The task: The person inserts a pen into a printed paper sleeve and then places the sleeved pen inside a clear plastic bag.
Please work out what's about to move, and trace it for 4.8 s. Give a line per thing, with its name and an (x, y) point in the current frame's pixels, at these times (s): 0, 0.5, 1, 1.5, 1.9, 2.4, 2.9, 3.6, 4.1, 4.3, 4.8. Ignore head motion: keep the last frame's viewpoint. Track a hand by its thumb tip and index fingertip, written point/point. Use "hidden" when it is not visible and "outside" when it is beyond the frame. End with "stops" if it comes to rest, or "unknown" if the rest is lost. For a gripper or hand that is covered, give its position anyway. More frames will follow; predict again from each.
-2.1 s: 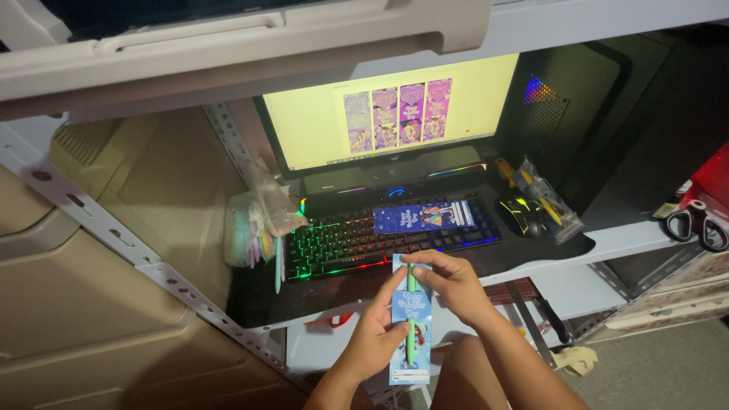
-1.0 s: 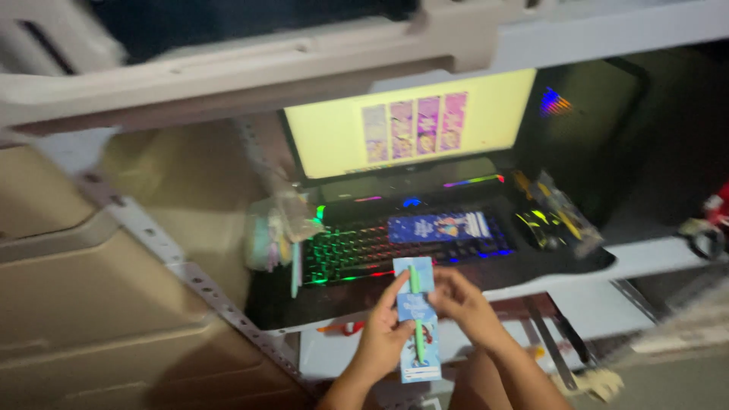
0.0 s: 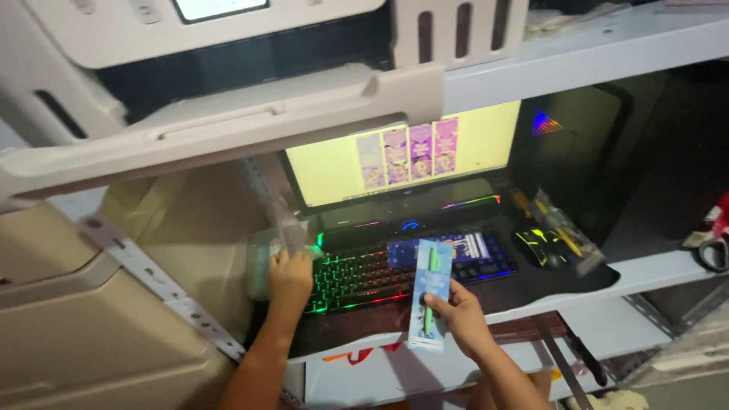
light blue printed sleeve with green pen: (431, 294) (434, 293) (441, 289) (499, 283) (519, 286) (491, 267) (495, 264) (503, 258) (496, 265) stops
clear plastic bag: hidden (292, 244) (369, 309) (396, 333) (403, 323) (418, 345) (424, 352) (429, 357) (423, 363) (423, 370) (421, 372)
left hand: (301, 261)/(304, 270) (307, 267)/(299, 276) (367, 311)/(373, 317) (393, 325)/(398, 331) (393, 322)/(403, 323) (418, 328)/(403, 328) (421, 321)/(414, 326) (430, 329)/(415, 324) (438, 331)/(422, 326) (440, 325)/(420, 326) (437, 324)/(416, 329)
right hand: (427, 297)/(427, 289) (432, 291)/(429, 283) (441, 288)/(438, 283) (499, 284)/(502, 276) (520, 289)/(518, 276) (492, 266)/(492, 254) (485, 270)/(486, 266) (493, 261)/(495, 258) (476, 277)/(477, 279) (474, 278)/(473, 281) (485, 271)/(482, 272)

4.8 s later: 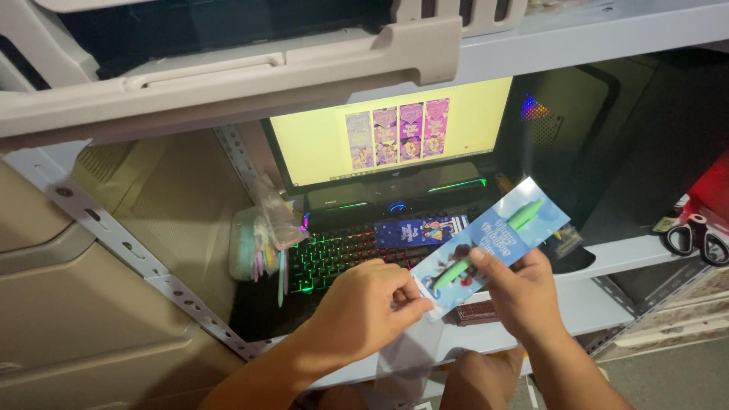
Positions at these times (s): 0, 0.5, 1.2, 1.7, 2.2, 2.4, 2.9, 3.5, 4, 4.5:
light blue printed sleeve with green pen: (487, 248) (520, 249) (518, 251) (508, 247) (491, 257) (489, 256) (488, 256) (472, 265) (452, 274) (439, 283)
clear plastic bag: (412, 351) (412, 337) (423, 325) (419, 352) (412, 355) (408, 359) (407, 358) (406, 361) (402, 365) (403, 354)
left hand: (428, 304)/(408, 309) (406, 283)/(421, 272) (379, 298)/(417, 282) (422, 312)/(407, 308) (424, 312)/(401, 313) (431, 308)/(412, 310) (437, 314)/(415, 305) (435, 323)/(422, 315) (434, 326)/(421, 316) (431, 318)/(419, 308)
right hand: (475, 253)/(472, 254) (505, 252)/(508, 253) (505, 254)/(512, 247) (491, 252)/(495, 253) (468, 265)/(469, 273) (466, 263)/(466, 273) (476, 261)/(473, 260) (467, 258)/(460, 251) (447, 268)/(439, 262) (433, 284)/(430, 275)

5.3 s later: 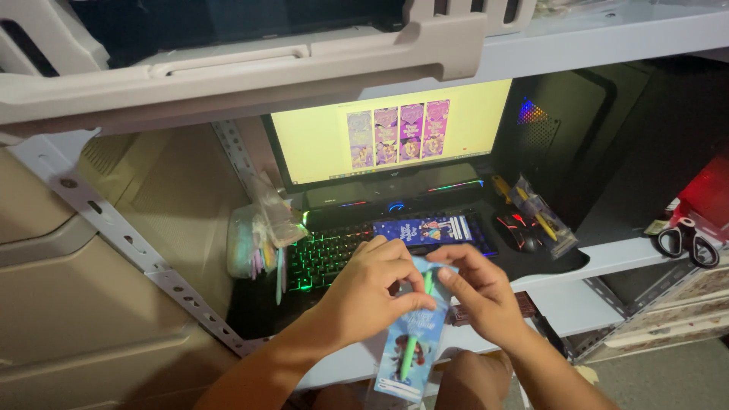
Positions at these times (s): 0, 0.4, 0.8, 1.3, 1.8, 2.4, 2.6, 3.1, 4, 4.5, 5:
light blue printed sleeve with green pen: (416, 327) (415, 345) (410, 350) (408, 354) (410, 325) (408, 323) (412, 325) (422, 325) (432, 325) (432, 330) (435, 333)
clear plastic bag: (407, 358) (415, 346) (410, 346) (408, 348) (412, 314) (409, 315) (412, 316) (421, 317) (430, 322) stops
left hand: (437, 305)/(417, 294) (434, 288)/(421, 282) (436, 276)/(417, 273) (430, 269)/(417, 267) (412, 284)/(411, 284) (395, 274)/(403, 283) (401, 280)/(407, 291) (400, 283)/(418, 288) (423, 305)/(422, 303) (420, 308)/(419, 310) (416, 305)/(417, 309)
right hand: (442, 273)/(433, 259) (450, 289)/(424, 286) (428, 305)/(420, 302) (421, 309)/(418, 308) (432, 283)/(434, 245) (436, 281)/(432, 288) (436, 281)/(433, 283) (429, 296)/(428, 300) (428, 302)/(429, 305) stops

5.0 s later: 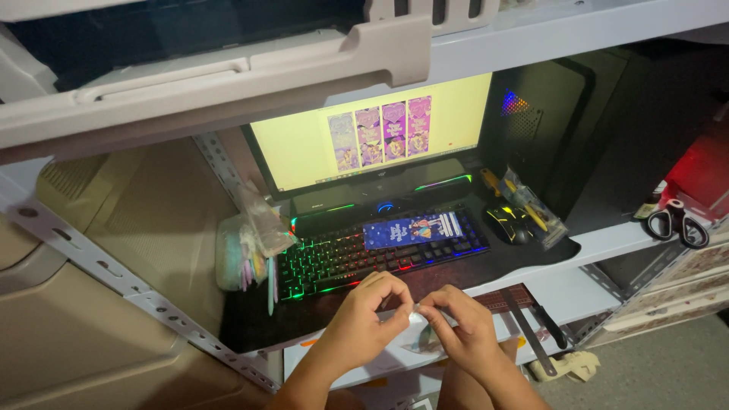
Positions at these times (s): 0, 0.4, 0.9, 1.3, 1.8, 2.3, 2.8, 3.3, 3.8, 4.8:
light blue printed sleeve with green pen: (426, 336) (427, 339) (428, 340) (432, 341) (432, 341) (434, 340) (431, 339) (443, 326) (441, 339) (435, 321)
clear plastic bag: (423, 330) (424, 335) (426, 333) (429, 336) (431, 336) (433, 336) (429, 333) (439, 319) (438, 331) (432, 313)
left hand: (406, 309)/(406, 314) (421, 314)/(417, 313) (411, 303)/(409, 309) (418, 307)/(428, 312) (424, 317)/(427, 313) (419, 311)/(417, 311) (409, 306)/(404, 309) (323, 279)/(328, 284) (386, 289)/(392, 294) (391, 297)/(375, 256)
right hand: (422, 308)/(422, 311) (425, 311)/(425, 312) (429, 310)/(431, 314) (430, 312)/(431, 317) (435, 314)/(433, 315) (433, 313)/(433, 315) (435, 311)/(436, 315) (454, 289)/(450, 292) (452, 293)/(450, 298) (451, 281)/(449, 284)

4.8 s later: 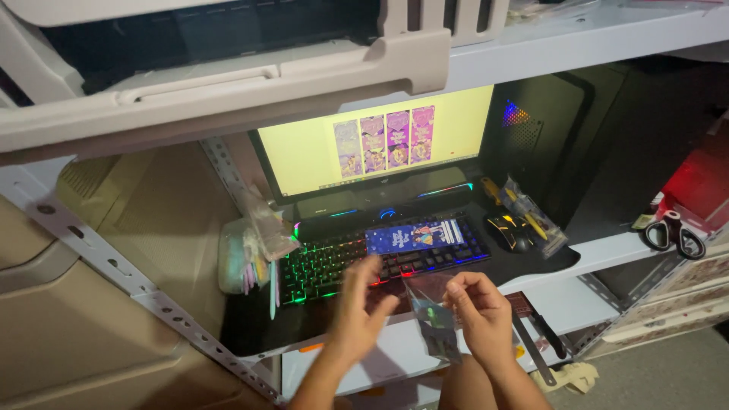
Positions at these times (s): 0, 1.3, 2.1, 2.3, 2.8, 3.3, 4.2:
light blue printed sleeve with green pen: (436, 325) (438, 338) (437, 344) (418, 342) (417, 358) stops
clear plastic bag: (434, 317) (435, 331) (433, 329) (416, 328) (417, 348) (417, 344) (420, 351)
left hand: (393, 300)/(378, 259) (342, 290)/(343, 252) (443, 354)/(414, 303) (420, 326)/(410, 306) (407, 311)/(405, 300) (402, 307)/(403, 304) (398, 310)/(405, 312)
right hand: (453, 285)/(451, 288) (453, 303)/(452, 308) (438, 297)/(438, 302) (420, 316)/(420, 318) (430, 304)/(432, 303) (433, 302)/(437, 300) (456, 312)/(448, 320)

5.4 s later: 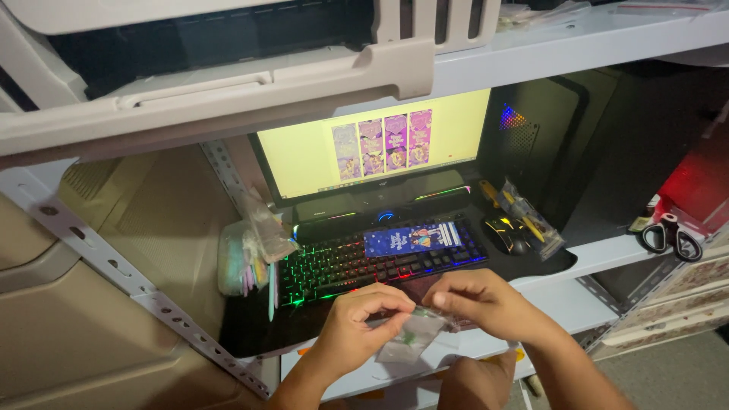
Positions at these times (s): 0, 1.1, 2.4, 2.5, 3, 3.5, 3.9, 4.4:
light blue printed sleeve with green pen: (411, 337) (410, 339) (419, 337) (419, 337) (414, 349) stops
clear plastic bag: (412, 334) (411, 335) (419, 333) (419, 333) (415, 346) stops
left hand: (406, 314)/(410, 313) (403, 309)/(408, 306) (427, 314)/(424, 294) (430, 315)/(427, 296) (429, 316)/(423, 298) (419, 322)/(420, 301) (420, 324)/(417, 304) (407, 315)/(414, 312)
right hand: (433, 299)/(432, 313) (425, 309)/(424, 316) (426, 298)/(426, 303) (427, 297)/(427, 303) (431, 293)/(432, 297) (429, 300)/(442, 313) (421, 312)/(435, 322) (429, 304)/(435, 317)

